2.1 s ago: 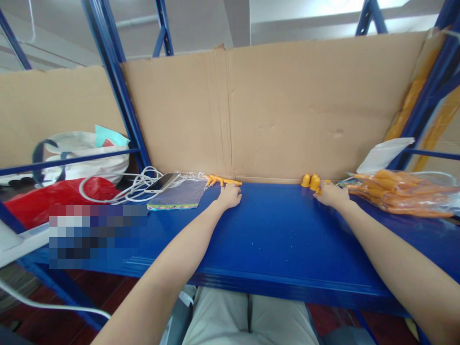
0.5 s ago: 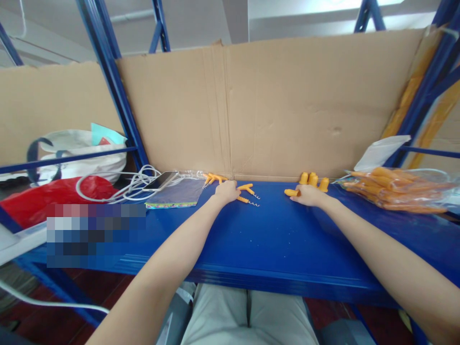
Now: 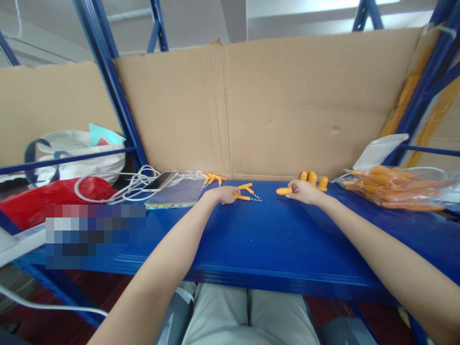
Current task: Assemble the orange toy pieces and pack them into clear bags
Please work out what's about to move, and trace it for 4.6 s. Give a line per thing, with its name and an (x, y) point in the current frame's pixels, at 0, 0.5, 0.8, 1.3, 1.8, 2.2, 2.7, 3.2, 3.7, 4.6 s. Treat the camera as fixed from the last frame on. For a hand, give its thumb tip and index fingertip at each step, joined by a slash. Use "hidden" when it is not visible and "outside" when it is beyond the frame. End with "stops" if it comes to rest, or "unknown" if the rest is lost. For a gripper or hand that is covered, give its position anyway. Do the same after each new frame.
orange T-handle corkscrew: (243, 197) (248, 188) (248, 187) (249, 186) (248, 187) (256, 185) stops
orange flared plastic sheath: (285, 191) (278, 188) (277, 187) (276, 188) (279, 187) (276, 185) stops
left hand: (231, 202)/(239, 197) (240, 194)/(244, 187) (240, 193)/(244, 186) (243, 191)/(246, 186) (242, 191)/(245, 186) (251, 190)/(254, 185) (252, 190)/(254, 185) (256, 189)/(253, 185) stops
right hand: (284, 195)/(285, 190) (278, 193)/(279, 186) (278, 193)/(278, 186) (277, 192)/(275, 185) (278, 191)/(277, 184) (276, 190)/(274, 184) (277, 187)/(277, 183) (276, 178)/(276, 190) (274, 182)/(278, 189) (276, 178)/(278, 194)

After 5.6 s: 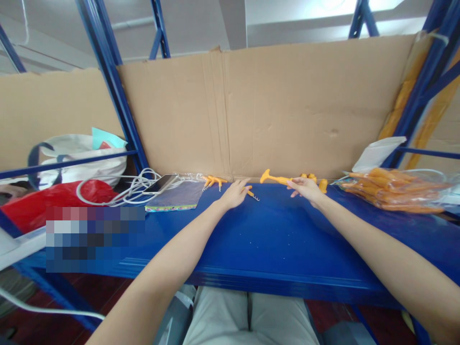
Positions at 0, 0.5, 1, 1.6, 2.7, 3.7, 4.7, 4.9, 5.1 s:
orange T-handle corkscrew: (271, 177) (277, 187) (273, 184) stops
orange flared plastic sheath: (286, 181) (287, 191) (281, 190) stops
orange flared plastic sheath: (323, 186) (323, 186) (323, 186) (323, 186) (324, 183) (325, 183) (297, 177) (284, 183) (281, 184)
left hand: (248, 187)/(251, 180) (243, 195)/(250, 191) (242, 196)/(247, 194) (245, 194)/(241, 196) (247, 198)/(245, 194) (248, 200)/(246, 197) (247, 196)/(246, 192) stops
right hand: (283, 181)/(286, 183) (285, 188)/(291, 195) (282, 194)/(280, 187) (315, 179)/(317, 169) (311, 190)/(316, 183) (324, 185)/(323, 178) (293, 181)/(295, 179) (282, 187)/(283, 183) (280, 190)/(278, 183)

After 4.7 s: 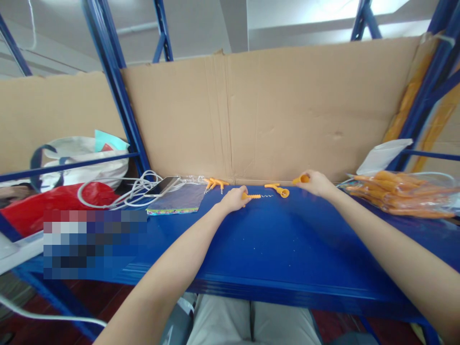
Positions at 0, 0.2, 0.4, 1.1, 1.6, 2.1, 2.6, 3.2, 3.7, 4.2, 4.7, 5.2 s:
orange T-handle corkscrew: (252, 196) (252, 194) (252, 193) (253, 193) (259, 195) (259, 193) (258, 193) (258, 193) (258, 192) (258, 192) (259, 191) (263, 193)
orange flared plastic sheath: (301, 180) (288, 187) (284, 188) (285, 191) (278, 193) (278, 192) (277, 193) (277, 192) (277, 191) (276, 191) (276, 190) (281, 192)
left hand: (249, 199)/(248, 195) (248, 197)/(247, 193) (248, 196)/(247, 192) (250, 196)/(249, 192) (257, 198)/(256, 194) (257, 196)/(256, 192) (258, 195)/(256, 192) (258, 195)/(256, 191) (257, 195)/(255, 192) (258, 194)/(255, 192) (260, 194)/(256, 191) (265, 197)/(261, 193)
right hand: (296, 184)/(298, 182) (286, 190)/(286, 186) (283, 194)/(281, 186) (284, 194)/(280, 187) (277, 196)/(274, 188) (280, 197)/(282, 192) (279, 184)/(278, 196) (279, 184)/(281, 198) (279, 191)/(282, 195) (278, 194)/(279, 189) (281, 186)/(282, 189) (284, 182)/(291, 193)

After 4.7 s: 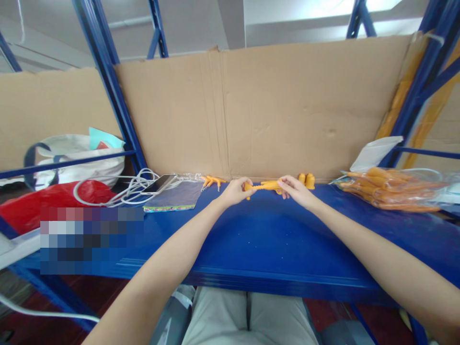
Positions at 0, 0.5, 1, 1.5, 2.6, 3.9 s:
left hand: (256, 190)/(252, 187) (261, 193)/(257, 189) (260, 192)/(257, 187) (262, 193)/(258, 189) (257, 192)/(255, 188) (228, 185)/(228, 184)
right hand: (276, 182)/(278, 185) (279, 178)/(286, 189) (276, 178)/(280, 192) (280, 179)/(286, 191) (271, 185)/(274, 192) (269, 191)/(270, 186)

